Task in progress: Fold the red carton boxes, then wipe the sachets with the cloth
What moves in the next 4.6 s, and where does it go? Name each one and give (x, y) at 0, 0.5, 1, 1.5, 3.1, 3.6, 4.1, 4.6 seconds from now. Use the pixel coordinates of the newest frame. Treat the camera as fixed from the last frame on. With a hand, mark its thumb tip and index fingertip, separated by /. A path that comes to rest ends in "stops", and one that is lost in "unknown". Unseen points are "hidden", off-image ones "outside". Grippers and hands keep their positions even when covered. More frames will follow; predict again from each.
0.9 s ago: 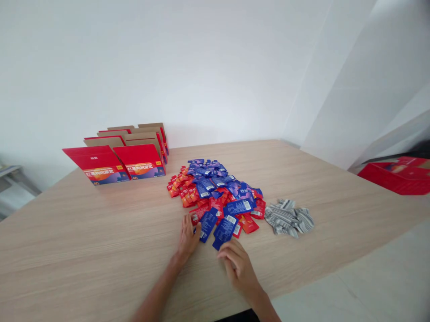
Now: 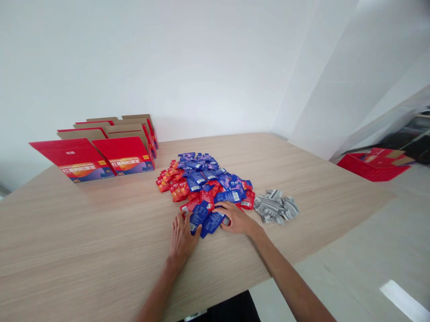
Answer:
grey striped cloth: (276, 207) (276, 207) (276, 207) (276, 207) (173, 239) (178, 272) (170, 248) (183, 277)
blue sachet: (198, 216) (199, 215) (180, 228) (171, 253) (178, 278) (157, 253) (167, 278) hidden
blue sachet: (212, 222) (214, 220) (206, 221) (202, 205) (206, 210) stops
left hand: (198, 223)/(193, 213) (198, 226)/(195, 210) (182, 237)/(179, 218) (167, 239)/(182, 240) (166, 259)/(179, 240) (150, 254)/(172, 244) (157, 253)/(169, 244) unknown
right hand: (222, 223)/(211, 213) (232, 204)/(225, 200) (206, 230)/(201, 219) (202, 211)/(199, 204) (173, 232)/(171, 229) (170, 267)/(161, 267) (166, 243)/(160, 240) (175, 277)/(167, 275)

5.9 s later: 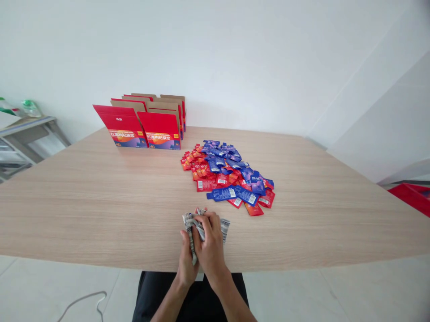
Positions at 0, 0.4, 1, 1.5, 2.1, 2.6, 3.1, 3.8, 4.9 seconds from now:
grey striped cloth: (202, 230) (202, 236) (197, 227) (212, 238) (249, 236) (255, 237) (254, 238) (235, 242) (211, 243)
blue sachet: (184, 218) (178, 219) (169, 220) (163, 220) (124, 191) (120, 195) stops
red sachet: (206, 185) (206, 185) (206, 185) (206, 185) (206, 185) (206, 185) (206, 183) hidden (199, 220)
left hand: (183, 229)/(199, 216) (163, 217)/(179, 199) (176, 226)/(192, 213) (147, 204)/(161, 198) (139, 181)/(134, 182) (191, 196)/(197, 189) (207, 191)/(205, 180) unknown
right hand: (197, 225)/(190, 221) (194, 233)/(186, 229) (191, 223)/(184, 218) (205, 231)/(199, 228) (240, 225)/(236, 222) (244, 224)/(240, 222) (245, 226)/(240, 223) (237, 228)/(235, 227) (206, 234)/(201, 233)

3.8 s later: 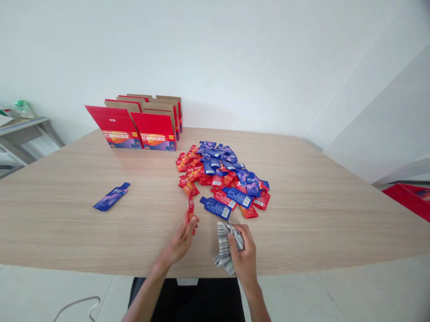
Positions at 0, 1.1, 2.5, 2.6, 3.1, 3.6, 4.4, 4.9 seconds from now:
grey striped cloth: (228, 246) (202, 247) (204, 249) (201, 250) (222, 245) (201, 258) (199, 246) (200, 248)
red sachet: hidden (189, 224) (184, 233) (182, 233) (187, 247) (182, 230) (183, 225) (185, 224)
right hand: (230, 231)/(228, 230) (197, 238)/(192, 238) (198, 246)/(189, 242) (195, 245)/(188, 242) (224, 228)/(222, 230) (195, 252)/(186, 250) (195, 239)/(190, 237) (197, 240)/(190, 238)

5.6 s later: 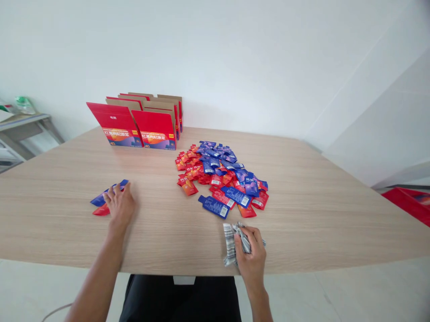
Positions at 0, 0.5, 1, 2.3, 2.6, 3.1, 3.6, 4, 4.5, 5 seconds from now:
grey striped cloth: (238, 241) (235, 241) (228, 240) (205, 237) (208, 231) (207, 240) (205, 246) (209, 234) (203, 241) (198, 250)
red sachet: (189, 187) (189, 186) (189, 198) (191, 217) (197, 237) (189, 238) (181, 225) (193, 242) (184, 222) (171, 215)
left hand: (130, 193)/(130, 184) (189, 188)/(183, 188) (191, 191)/(189, 192) (189, 230)/(199, 226) (197, 242)/(206, 235) (194, 231)/(190, 217) (186, 225)/(196, 222) (196, 243)/(209, 234) (191, 229)/(201, 224) (171, 210)/(185, 203)
right hand: (237, 231)/(235, 229) (233, 233)/(232, 231) (227, 229)/(226, 229) (203, 228)/(196, 225) (210, 222)/(203, 218) (206, 230)/(199, 227) (202, 243)/(194, 240) (209, 227)/(203, 223) (200, 234)/(192, 231) (192, 245)/(183, 242)

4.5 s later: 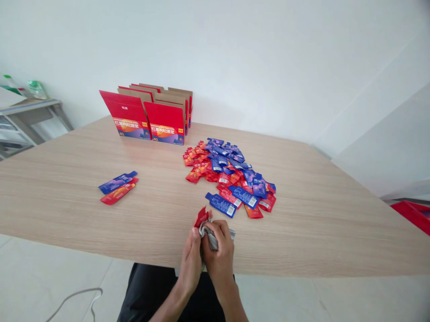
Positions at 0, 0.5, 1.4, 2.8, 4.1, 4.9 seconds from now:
grey striped cloth: (212, 238) (206, 247) (235, 238) (215, 242) (218, 236) (223, 245)
red sachet: (202, 218) (188, 210) (139, 187) stops
red sachet: (193, 176) (193, 176) (193, 176) (214, 214) (208, 229) (187, 222)
left hand: (201, 225)/(210, 221) (182, 204)/(194, 199) (159, 186)/(159, 183) (208, 224)/(215, 223) (204, 247)/(207, 218) (189, 224)/(193, 217)
right hand: (209, 231)/(201, 228) (200, 241)/(191, 237) (236, 230)/(231, 227) (216, 232)/(212, 230) (215, 225)/(209, 223) (226, 231)/(224, 231)

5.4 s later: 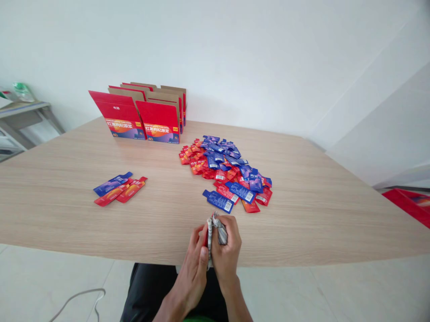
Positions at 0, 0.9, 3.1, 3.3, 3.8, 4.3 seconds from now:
grey striped cloth: (217, 232) (221, 236) (248, 280) (268, 262) (231, 239) (228, 242)
blue sachet: (219, 201) (219, 201) (225, 202) (226, 201) (218, 218) (210, 228)
red sachet: (206, 235) (211, 233) (129, 191) stops
red sachet: (227, 192) (227, 192) (227, 192) (221, 192) (219, 195) (219, 195)
left hand: (205, 247)/(209, 225) (206, 253)/(210, 226) (222, 210)/(223, 194) (222, 210)/(220, 196) (220, 216)/(221, 230) (190, 219)/(216, 228)
right hand: (216, 223)/(212, 222) (215, 224)/(212, 222) (319, 294)/(279, 289) (285, 248)/(268, 249) (223, 226)/(221, 204) (222, 223)/(221, 225)

